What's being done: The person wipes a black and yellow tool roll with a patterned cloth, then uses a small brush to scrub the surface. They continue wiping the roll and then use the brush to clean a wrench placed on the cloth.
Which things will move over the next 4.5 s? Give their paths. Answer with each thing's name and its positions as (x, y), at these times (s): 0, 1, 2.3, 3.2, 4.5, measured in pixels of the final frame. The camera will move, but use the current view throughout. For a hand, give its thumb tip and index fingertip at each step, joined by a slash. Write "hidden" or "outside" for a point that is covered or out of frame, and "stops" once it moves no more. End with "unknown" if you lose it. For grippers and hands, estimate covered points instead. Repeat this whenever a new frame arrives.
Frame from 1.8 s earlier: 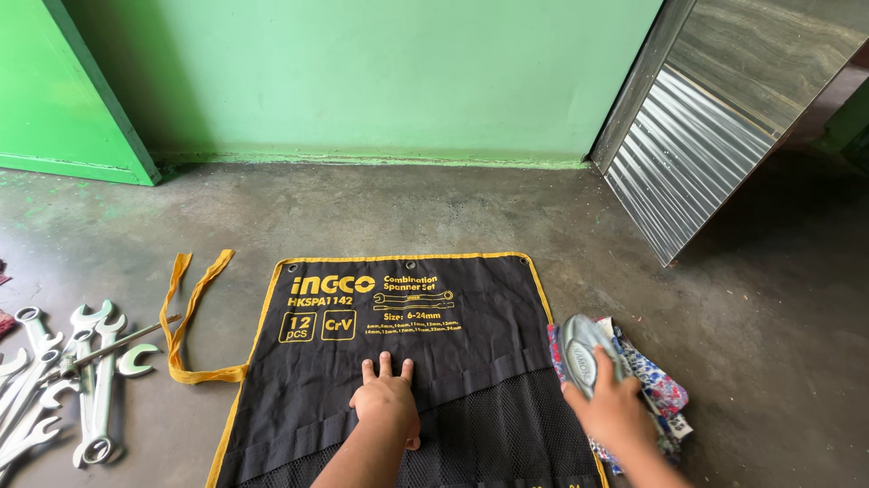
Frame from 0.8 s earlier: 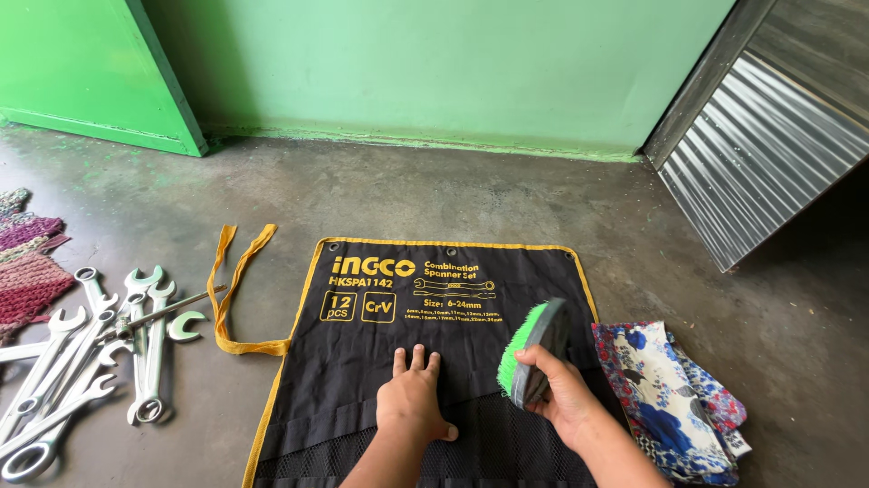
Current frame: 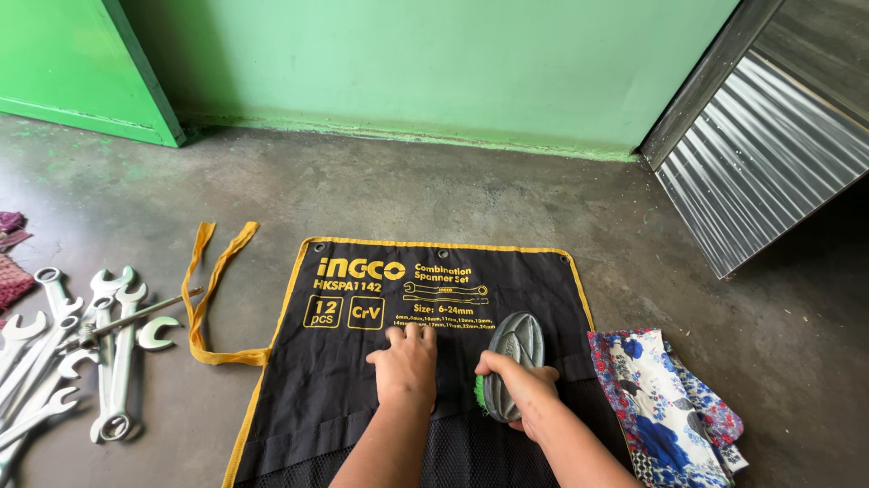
grey scrub brush with green bristles: (512, 366) (503, 374) (479, 420) (493, 430) (487, 414)
left hand: (421, 392)/(423, 333) (425, 415)/(421, 341) (448, 442)/(418, 362) (450, 451)/(419, 366) unknown
right hand: (481, 369)/(537, 377) (471, 389)/(528, 378) (451, 447)/(521, 405) (453, 449)/(523, 422) (454, 433)/(512, 404)

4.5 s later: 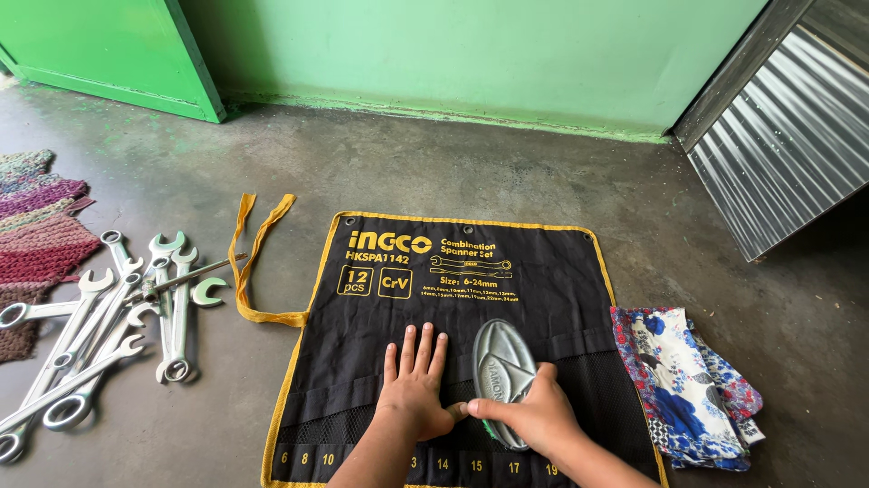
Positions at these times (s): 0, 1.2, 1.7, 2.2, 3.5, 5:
grey scrub brush with green bristles: (505, 380) (509, 356) (508, 347) (505, 371) (683, 312) (515, 195)
floral patterned cloth: (683, 388) (683, 388) (683, 388) (683, 388) (753, 404) (775, 392)
right hand: (474, 394)/(529, 372) (471, 378)/(529, 364) (472, 367)/(530, 354) (514, 412)/(529, 337) (645, 328)/(715, 309) (498, 230)/(528, 210)

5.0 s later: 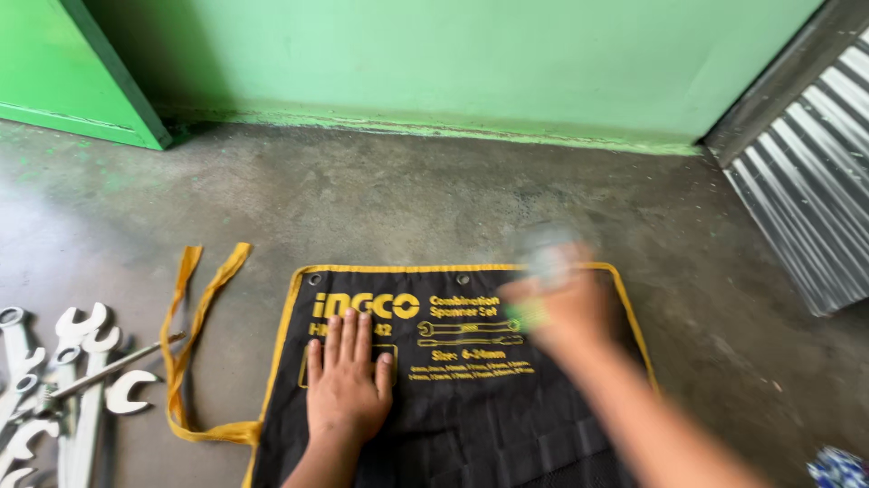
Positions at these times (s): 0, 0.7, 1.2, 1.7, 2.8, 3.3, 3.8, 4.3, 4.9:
grey scrub brush with green bristles: (546, 271) (687, 335) (780, 380) stops
floral patterned cloth: (839, 470) (839, 470) outside outside (695, 355) (531, 438) (579, 313) (420, 416) (415, 438)
left hand: (382, 355)/(359, 309) (376, 325)/(352, 284) (177, 318)/(154, 260) (415, 382)/(373, 339) (460, 364)/(425, 303) (370, 399)/(346, 341) (377, 480)/(422, 387) outside/(357, 367) outside/(390, 381)
right hand: (515, 292)/(551, 260) (661, 340)/(725, 323) (636, 242)/(649, 188) (758, 466)/(801, 412) (735, 282)/(732, 286) (500, 476)/(501, 348) (588, 338)/(590, 314) (435, 467)/(409, 433) outside/(410, 450)

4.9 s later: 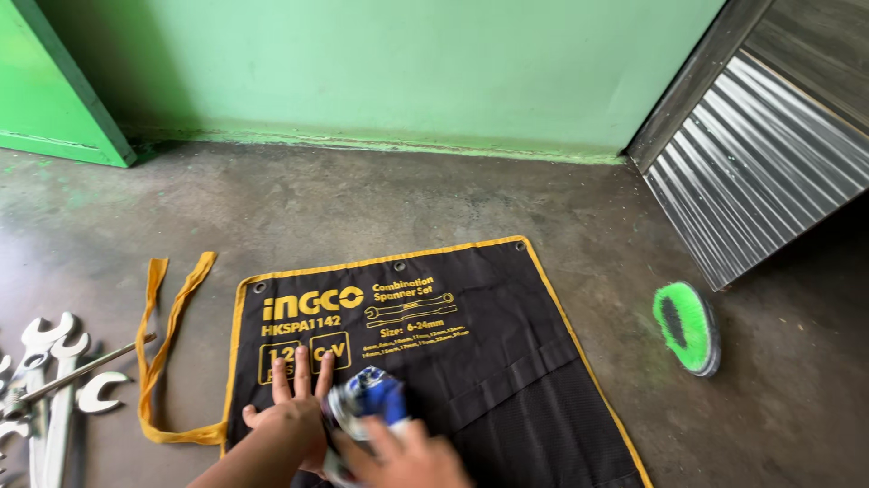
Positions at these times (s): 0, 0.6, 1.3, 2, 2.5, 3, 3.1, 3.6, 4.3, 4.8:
floral patterned cloth: (368, 413) (384, 405) (344, 304) (389, 332) (586, 358) (312, 440) (366, 410) (429, 390) (661, 408) (557, 409)
left hand: (318, 485)/(343, 363) (329, 483)/(330, 346) (357, 370)/(318, 307) (329, 444)/(316, 339) outside/(265, 400) outside/(264, 395) outside/(267, 395) outside/(268, 400) outside/(281, 390) outside/(419, 425)
right hand: (369, 445)/(358, 413) (369, 441)/(372, 397) (361, 334)/(325, 301) (391, 340)/(384, 284) (580, 354)/(583, 327) (341, 469)/(306, 432) (390, 433)/(377, 403) (433, 384)/(441, 372) (658, 408)/(650, 361) (566, 429)/(547, 402)

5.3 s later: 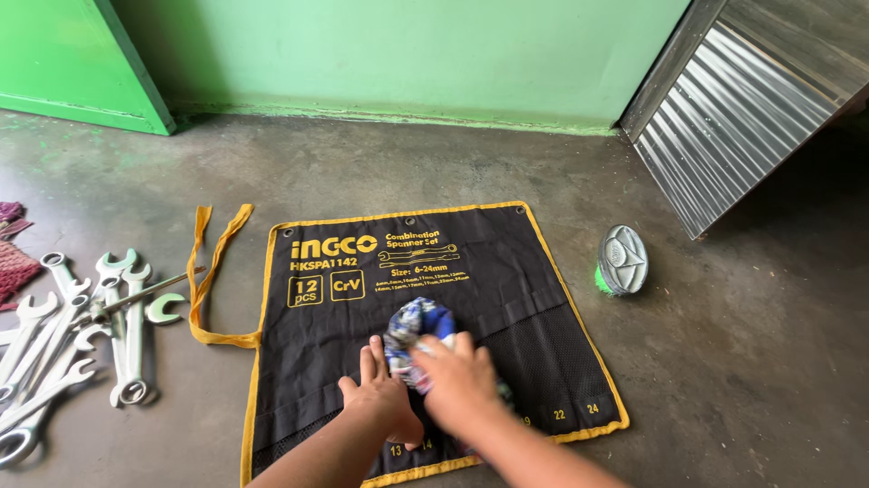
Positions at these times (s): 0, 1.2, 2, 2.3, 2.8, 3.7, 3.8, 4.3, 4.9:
floral patterned cloth: (424, 346) (597, 320) (460, 396) (704, 359) (492, 417) (565, 384) (622, 348) (440, 401) (505, 319)
left hand: (406, 446)/(391, 374) (404, 454)/(393, 347) (336, 485)/(344, 359) (333, 487)/(339, 362) outside/(340, 363) outside/(341, 360) outside/(340, 366) outside/(342, 362) (339, 482)/(342, 359)
right hand: (434, 383)/(414, 356) (599, 341)/(588, 297) (497, 430)/(468, 398) (706, 393)/(702, 341) (542, 443)/(504, 430) (591, 420)/(548, 404) (638, 381)/(587, 356) (460, 427)/(418, 410) (531, 354)/(501, 317)

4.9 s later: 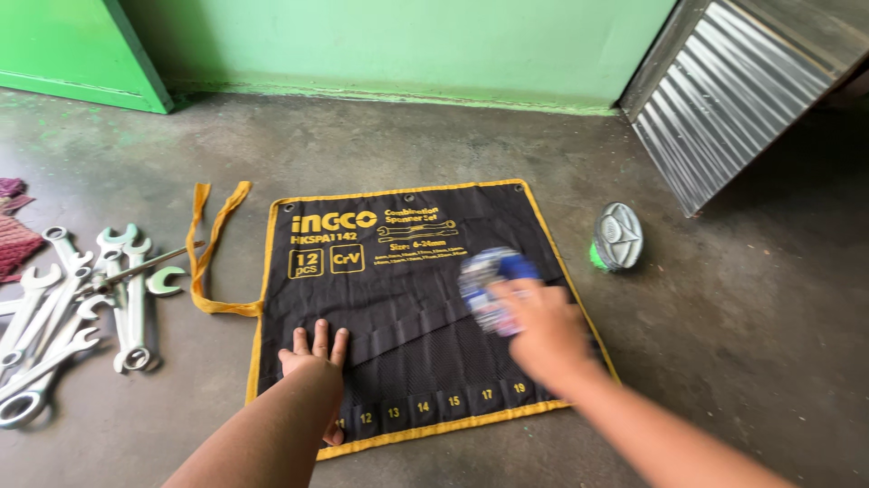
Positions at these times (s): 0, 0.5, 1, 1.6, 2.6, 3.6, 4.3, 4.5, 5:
floral patterned cloth: (500, 293) (307, 349) (406, 361) (309, 390) (489, 283) (554, 271) (318, 217) (351, 200) (537, 251)
left hand: (338, 449)/(341, 333) outside/(278, 360) outside/(278, 348) (236, 438)/(278, 345) (311, 397)/(289, 377) (327, 402)/(297, 376) (293, 278)/(294, 229) (289, 285)/(289, 223) (290, 277)/(290, 225)
right hand: (525, 327)/(496, 291) (340, 378)/(297, 356) (441, 382)/(421, 389) (326, 444)/(300, 397) (502, 311)/(491, 279) (551, 263)/(555, 248) (346, 243)/(314, 219) (367, 224)/(352, 211) (530, 246)/(539, 241)

